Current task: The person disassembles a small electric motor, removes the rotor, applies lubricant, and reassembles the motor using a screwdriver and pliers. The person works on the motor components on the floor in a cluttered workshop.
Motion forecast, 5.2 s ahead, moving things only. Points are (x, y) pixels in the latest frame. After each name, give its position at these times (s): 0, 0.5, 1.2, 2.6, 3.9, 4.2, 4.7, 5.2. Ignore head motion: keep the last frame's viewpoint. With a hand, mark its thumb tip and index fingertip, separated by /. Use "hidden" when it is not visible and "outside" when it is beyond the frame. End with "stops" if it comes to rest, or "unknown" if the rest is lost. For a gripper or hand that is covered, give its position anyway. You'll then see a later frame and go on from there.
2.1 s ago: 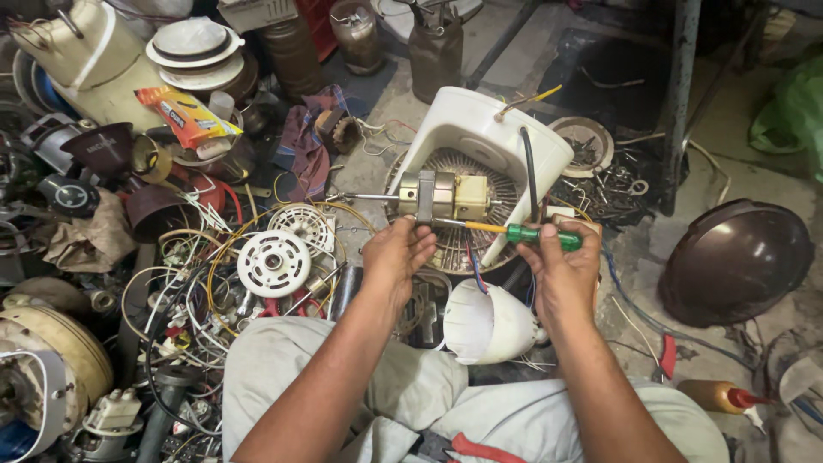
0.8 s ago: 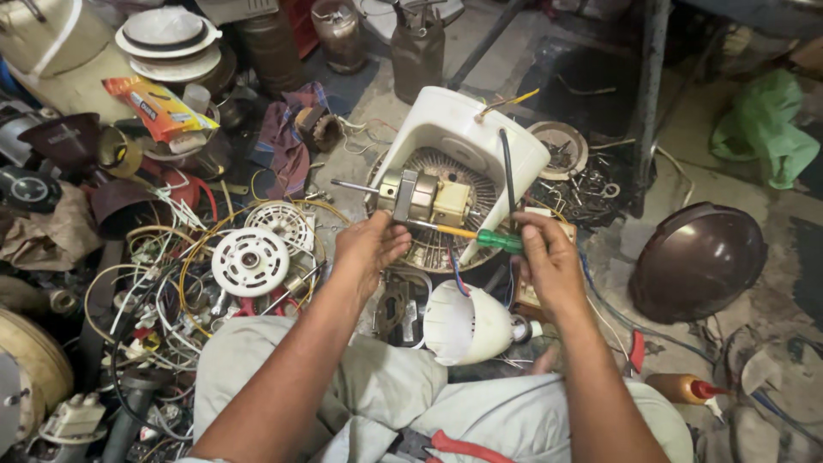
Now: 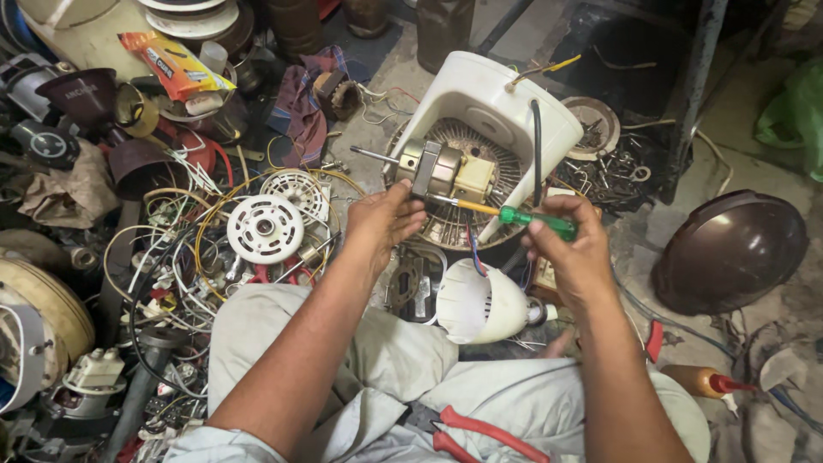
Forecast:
green-handled screwdriver: (504, 213) (502, 218) (504, 213) (460, 217) (452, 234) (476, 263) (522, 317) (512, 322)
motor stator with rear housing and gearbox: (453, 172) (453, 173) (452, 168) (389, 164) (369, 181) (389, 166) stops
round metal motor end cover: (411, 161) (410, 162) (409, 159) (347, 153) (331, 172) (348, 160) stops
blue rotor with steel shaft: (385, 158) (384, 159) (383, 154) (320, 150) (308, 170) (323, 151) stops
white vented plastic motor cover: (481, 302) (481, 302) (481, 302) (481, 302) (481, 302) (481, 302) (481, 269) (482, 313)
long thin motor bolt: (430, 197) (429, 197) (428, 194) (412, 194) (401, 212) (394, 248) hidden hidden
left hand: (406, 183)/(408, 194) (407, 185)/(410, 196) (405, 182)/(408, 193) (397, 182)/(403, 195) (384, 203)/(390, 199) (389, 243)/(394, 241) (385, 255)/(383, 249) (368, 266)/(375, 254)
right hand: (545, 217)/(543, 212) (550, 219)/(541, 212) (549, 224)/(544, 210) (447, 217)/(461, 209) (416, 221)/(412, 205) (401, 250)/(413, 243) (424, 287)/(441, 281) (463, 358)/(472, 302)

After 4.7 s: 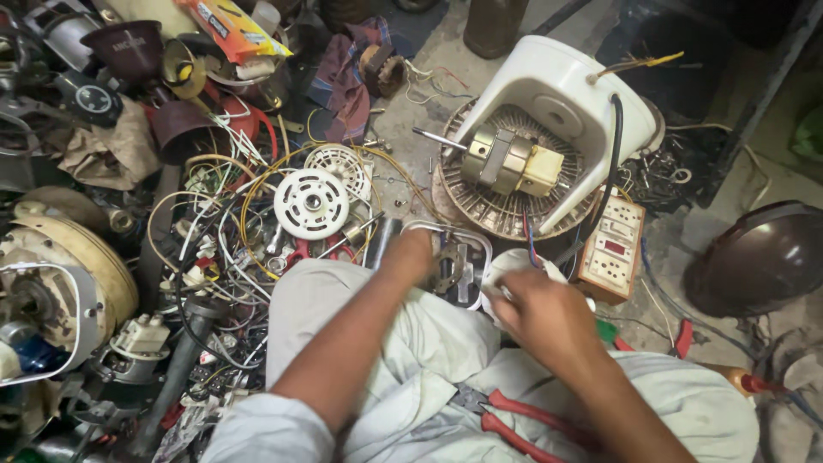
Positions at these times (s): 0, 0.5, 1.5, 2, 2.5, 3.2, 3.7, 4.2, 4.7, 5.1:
green-handled screwdriver: (599, 328) (582, 332) (554, 338) (554, 338) (554, 338) (554, 338) (554, 338) hidden hidden hidden
motor stator with rear housing and gearbox: (521, 165) (521, 165) (501, 180) (496, 184) (505, 175) (516, 169) (516, 177) (509, 179) (500, 167) (490, 166)
round metal motor end cover: (478, 156) (478, 156) (466, 171) (444, 171) (394, 180) (451, 200) (454, 200) stops
blue rotor with steel shaft: (450, 143) (450, 143) (466, 164) (473, 173) (477, 164) (492, 154) (482, 145) (430, 136) (315, 102) (276, 147)
white vented plastic motor cover: (521, 277) (519, 319) (515, 293) stops
left hand: (427, 255)/(424, 249) (415, 265)/(422, 254) (441, 197)/(477, 147) (424, 211)/(452, 144) (421, 218)/(371, 151) (459, 225)/(422, 169) (468, 141)/(477, 143) (384, 136)/(397, 131) (265, 106)/(281, 99) (236, 141)/(251, 133)
right hand: (494, 292)/(508, 287) (517, 362)/(527, 309) (488, 218)/(512, 154) (492, 223)/(509, 160) (496, 213)/(523, 150) (499, 206)/(535, 144) (496, 211)/(533, 145) (494, 217)/(522, 147) (509, 168)/(538, 119) (375, 201)/(371, 185)

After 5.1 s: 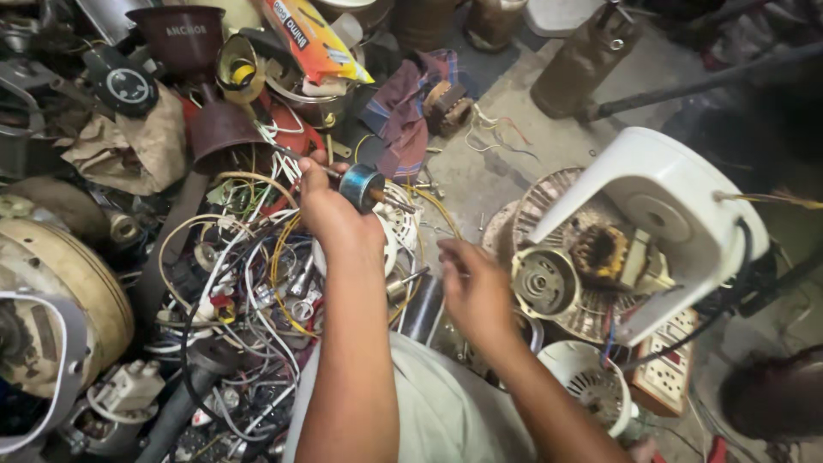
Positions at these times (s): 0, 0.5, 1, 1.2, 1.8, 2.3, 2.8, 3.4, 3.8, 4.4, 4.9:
blue rotor with steel shaft: (361, 188) (357, 184) (410, 192) (435, 196) (441, 196) (455, 197) (435, 189) (498, 228) (510, 235) (501, 237) (492, 203)
left hand: (301, 161)/(320, 154) (303, 153)/(323, 149) (360, 151)/(380, 148) (384, 154)/(403, 151) (388, 150)/(410, 150) (404, 146)/(422, 149) (385, 148)/(405, 143) (528, 238)/(529, 161) (531, 253)/(528, 147) (522, 255)/(511, 141) (488, 194)/(484, 181)
right hand: (456, 264)/(453, 244) (443, 230)/(450, 228) (493, 240)/(489, 238) (503, 246)/(504, 245) (485, 248)/(485, 232) (477, 231)/(476, 218) (508, 249)/(503, 224) (585, 146)/(585, 147) (596, 146)/(587, 134) (538, 209)/(527, 205) (628, 298)/(675, 216)

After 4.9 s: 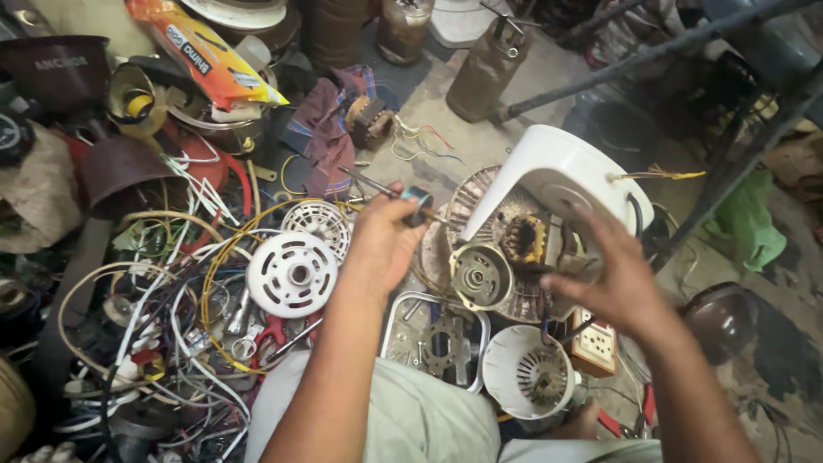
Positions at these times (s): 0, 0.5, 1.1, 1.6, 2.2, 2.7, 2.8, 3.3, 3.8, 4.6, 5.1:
motor stator with rear housing and gearbox: (531, 240) (560, 250) (599, 252) (610, 256) (574, 264) (602, 260) (606, 263) (582, 279) (582, 283) (620, 303) (625, 306)
round metal motor end cover: (481, 275) (481, 275) (481, 275) (481, 275) (486, 279) (489, 281) (465, 286) (454, 250) (485, 261) (558, 286) (545, 284)
blue rotor with steel shaft: (414, 206) (494, 222) (560, 245) (569, 254) (538, 262) (556, 247) (555, 250) (520, 259) (521, 257) (500, 254) (495, 258)
left hand: (408, 198)/(403, 186) (497, 232)/(477, 204) (568, 265)/(550, 231) (572, 277)/(564, 243) (523, 308)/(507, 206) (466, 269)/(445, 278) (446, 270)/(436, 269) (446, 277)/(435, 226) (474, 294)/(458, 224) (562, 297)/(500, 243) (546, 304)/(509, 236)
right hand: (545, 278)/(573, 200) (545, 293)/(562, 218) (558, 298)/(587, 230) (557, 300)/(587, 228) (539, 305)/(568, 234) (556, 293)/(595, 221) (558, 297)/(593, 223) (539, 303)/(559, 224) (536, 301)/(558, 225) (545, 318)/(570, 233) (540, 322)/(567, 235)

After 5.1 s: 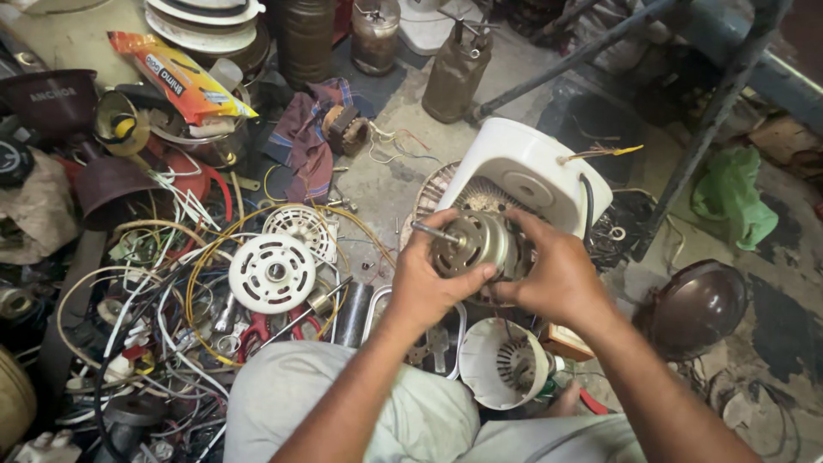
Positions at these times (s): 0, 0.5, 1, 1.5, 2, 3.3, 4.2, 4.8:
motor stator with rear housing and gearbox: (512, 250) (513, 253) (508, 254) (501, 248) (500, 249) (511, 242) (499, 240) (499, 229)
round metal motor end cover: (471, 247) (476, 252) (477, 253) (466, 245) (469, 246) (480, 241) (481, 240) (484, 232)
blue rotor with steel shaft: (444, 235) (450, 240) (446, 233) (438, 231) (431, 243) (442, 237) (451, 230) (454, 221)
left hand: (489, 271)/(456, 214) (492, 284)/(465, 219) (469, 257)/(458, 216) (482, 250)/(450, 220) (487, 261)/(456, 218) (494, 271)/(459, 206) (440, 264)/(434, 245) (388, 327)/(391, 321)
right hand: (489, 291)/(509, 209) (491, 295)/(508, 215) (490, 298)/(501, 220) (482, 292)/(500, 217) (503, 284)/(496, 209) (495, 278)/(503, 209) (513, 221)/(506, 206) (515, 211)/(508, 198)

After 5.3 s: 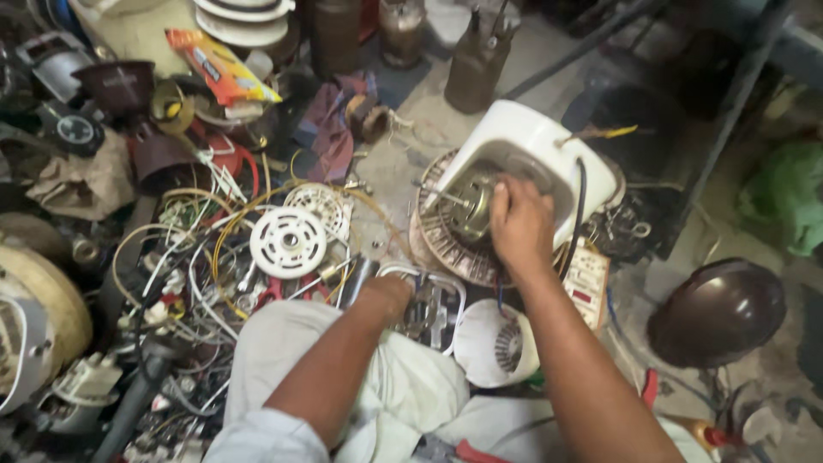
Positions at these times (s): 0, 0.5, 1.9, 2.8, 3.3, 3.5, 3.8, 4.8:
motor stator with rear housing and gearbox: (491, 207) (499, 207) (506, 212) (521, 200) (516, 207) (513, 206) (506, 214) (498, 215)
round metal motor end cover: (473, 206) (479, 204) (493, 199) (496, 192) (494, 198) (491, 198) (484, 207) (466, 203)
blue rotor with steel shaft: (447, 195) hidden (449, 182) (449, 180) (444, 186) (441, 185) (428, 191) (427, 191)
left hand: (396, 307)/(398, 299) (466, 214)/(460, 199) (499, 198)/(492, 187) (497, 207)/(492, 201) (491, 214)/(494, 202) (492, 214)/(495, 202) (487, 222)/(490, 211) (469, 219)/(468, 205)
right hand: (501, 187)/(500, 177) (500, 185)/(515, 162) (514, 212)/(518, 207) (523, 221)/(527, 218) (516, 224)/(524, 203) (513, 224)/(524, 197) (514, 231)/(519, 221) (769, 384)/(774, 380)

